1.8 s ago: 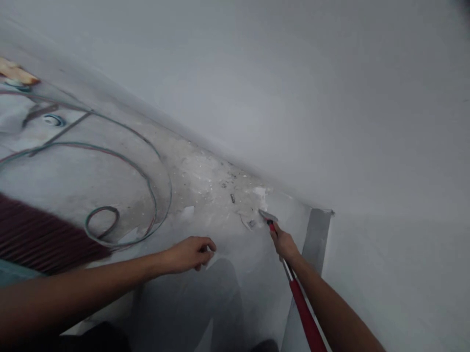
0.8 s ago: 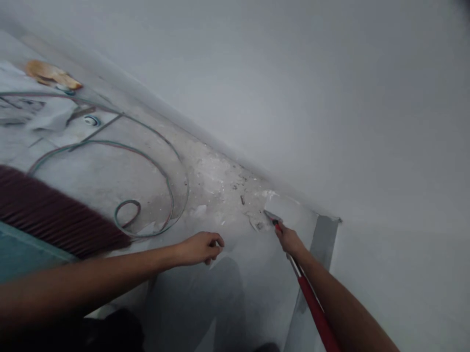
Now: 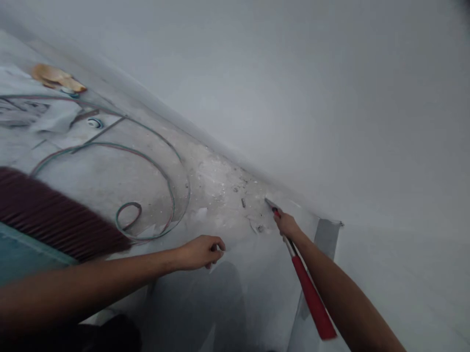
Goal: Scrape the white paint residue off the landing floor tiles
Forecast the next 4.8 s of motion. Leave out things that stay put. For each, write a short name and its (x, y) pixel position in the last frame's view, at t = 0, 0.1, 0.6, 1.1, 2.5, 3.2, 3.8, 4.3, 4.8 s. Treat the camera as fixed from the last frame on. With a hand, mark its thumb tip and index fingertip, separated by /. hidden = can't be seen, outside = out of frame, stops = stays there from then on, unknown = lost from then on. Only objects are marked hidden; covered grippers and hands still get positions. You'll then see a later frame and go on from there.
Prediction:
red-handled floor scraper: (295, 254) (300, 259) (296, 309) (286, 239) (282, 233) (281, 264) (269, 240) (268, 243) (275, 241)
left hand: (224, 252)/(224, 251) (221, 253)/(221, 252) (219, 257)/(220, 257) (221, 260)/(222, 258) (217, 259)/(219, 257) (215, 262)/(218, 261) (215, 262)/(219, 260) (215, 258)/(218, 256) (213, 253)/(217, 251)
right hand: (276, 213)/(276, 211) (275, 217)/(275, 216) (275, 255)/(277, 245) (271, 202)/(273, 199) (271, 199)/(273, 199) (266, 216)/(267, 212) (256, 200)/(260, 196) (258, 207)/(261, 205) (259, 205)/(263, 203)

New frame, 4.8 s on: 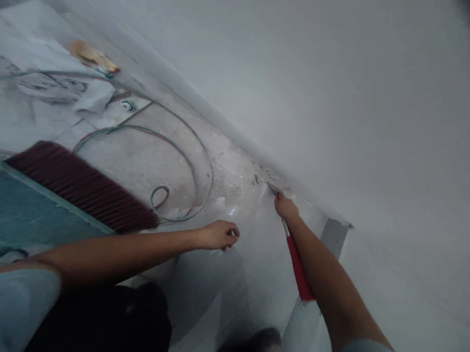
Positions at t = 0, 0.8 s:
red-handled floor scraper: (289, 236) (281, 269)
right hand: (276, 201)/(279, 199) (264, 220)/(266, 218)

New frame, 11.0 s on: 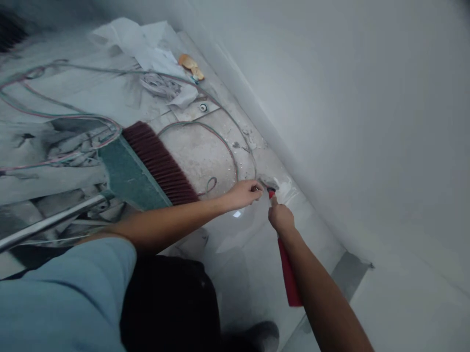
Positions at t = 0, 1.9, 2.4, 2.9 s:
red-handled floor scraper: (282, 240) (276, 241) (265, 245) (257, 298)
left hand: (261, 193)/(264, 192) (267, 222)/(280, 214) (266, 222)/(269, 221) (260, 266)/(259, 264)
right hand: (271, 214)/(272, 200) (269, 209)/(264, 218) (267, 231)/(260, 231) (267, 273)/(255, 274)

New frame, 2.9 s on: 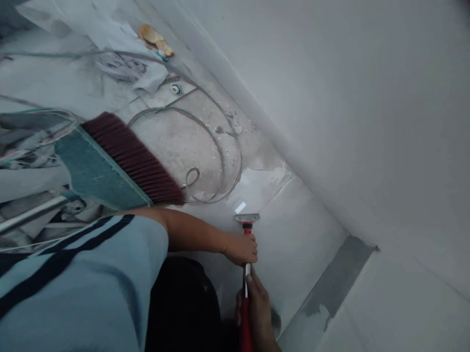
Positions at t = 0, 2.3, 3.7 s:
red-handled floor scraper: (245, 291) (307, 221) (321, 269)
left hand: (251, 258)/(250, 256) (296, 208)/(292, 206) (303, 250)/(298, 242)
right hand: (253, 267)/(243, 267) (304, 207)/(296, 212) unknown

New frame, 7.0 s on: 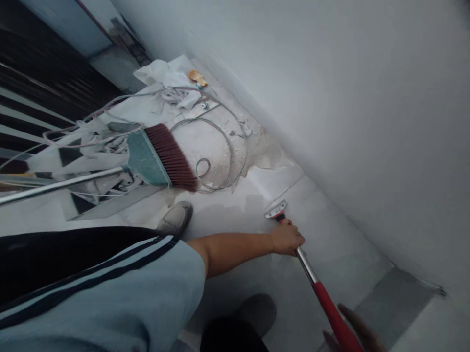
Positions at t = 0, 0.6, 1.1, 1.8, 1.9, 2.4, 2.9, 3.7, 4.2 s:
red-handled floor scraper: (315, 282) (290, 277) (285, 284) (302, 250) (295, 262) (308, 233) (313, 238) (328, 259) (269, 249)
left hand: (303, 255)/(293, 243) (285, 258)/(277, 249) (282, 245)/(279, 239) (290, 236)/(287, 230) (289, 237)/(286, 232) (294, 225)/(292, 221) (303, 214)/(301, 210) (308, 227)/(304, 222) unknown

